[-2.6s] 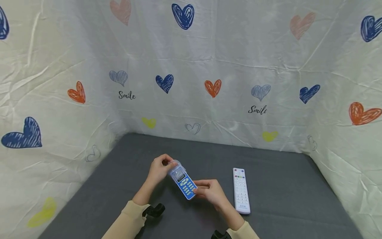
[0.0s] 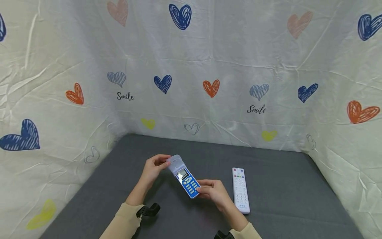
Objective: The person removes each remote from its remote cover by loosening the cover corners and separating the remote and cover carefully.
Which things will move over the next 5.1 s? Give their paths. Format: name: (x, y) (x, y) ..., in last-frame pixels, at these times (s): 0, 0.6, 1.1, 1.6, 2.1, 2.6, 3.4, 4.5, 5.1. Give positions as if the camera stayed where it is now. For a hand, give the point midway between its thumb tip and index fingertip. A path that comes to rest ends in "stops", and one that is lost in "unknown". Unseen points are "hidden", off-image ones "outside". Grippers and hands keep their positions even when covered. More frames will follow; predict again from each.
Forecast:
short translucent remote cover: (177, 165) (176, 165) (175, 165) (171, 161) (171, 167) (172, 174) (175, 176) stops
left hand: (160, 158) (160, 157) (159, 156) (154, 154) (156, 157) (160, 162) (166, 164) stops

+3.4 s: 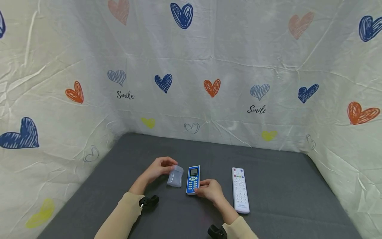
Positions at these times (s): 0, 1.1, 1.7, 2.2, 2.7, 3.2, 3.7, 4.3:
left hand: (165, 164) (164, 166) (164, 163) (180, 156) (204, 165) (218, 180) (223, 185) (222, 183)
right hand: (185, 185) (184, 186) (185, 186) (200, 176) (222, 173) (232, 178) (232, 185) (232, 183)

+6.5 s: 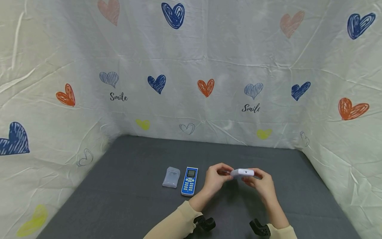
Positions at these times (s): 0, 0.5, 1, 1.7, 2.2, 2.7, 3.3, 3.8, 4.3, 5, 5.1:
long white remote control: (241, 173) (237, 180) (235, 186) (235, 190) (235, 191) (235, 192) (235, 192) (235, 192) (235, 192) (236, 190) (236, 189)
long translucent remote cover: (241, 173) (237, 180) (235, 186) (235, 190) (235, 191) (235, 192) (235, 192) (235, 192) (235, 192) (236, 190) (236, 189)
left hand: (221, 172) (218, 173) (218, 175) (217, 179) (216, 181) (216, 181) (216, 172) (217, 169) (218, 169) (218, 164) (219, 164)
right hand: (233, 171) (230, 172) (228, 178) (227, 181) (226, 183) (226, 184) (226, 184) (226, 183) (227, 184) (228, 178) (228, 176)

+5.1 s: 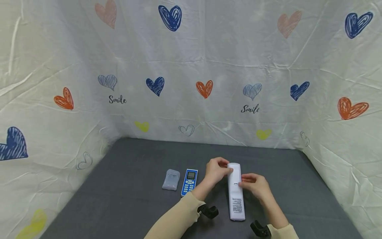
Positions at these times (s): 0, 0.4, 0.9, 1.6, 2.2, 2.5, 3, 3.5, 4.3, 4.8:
long white remote control: (236, 191) (237, 190) (236, 187) stops
long translucent remote cover: (236, 191) (237, 190) (236, 187) stops
right hand: (228, 178) (228, 171) (229, 163) (230, 161) (232, 163) stops

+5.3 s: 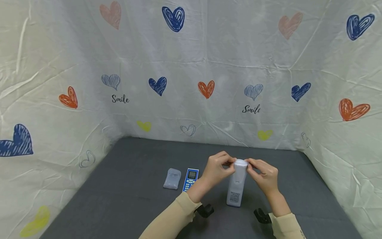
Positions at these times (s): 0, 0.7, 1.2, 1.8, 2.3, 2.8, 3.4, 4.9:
long translucent remote cover: (237, 184) (237, 184) (237, 184) (237, 185) (236, 189) (236, 192) (236, 193) (235, 197)
left hand: (222, 162) (221, 160) (221, 160) (221, 160) (219, 166) (219, 169) (219, 172) (217, 182)
right hand: (235, 161) (236, 162) (236, 163) (234, 164) (232, 169) (231, 174) (233, 177) (231, 186)

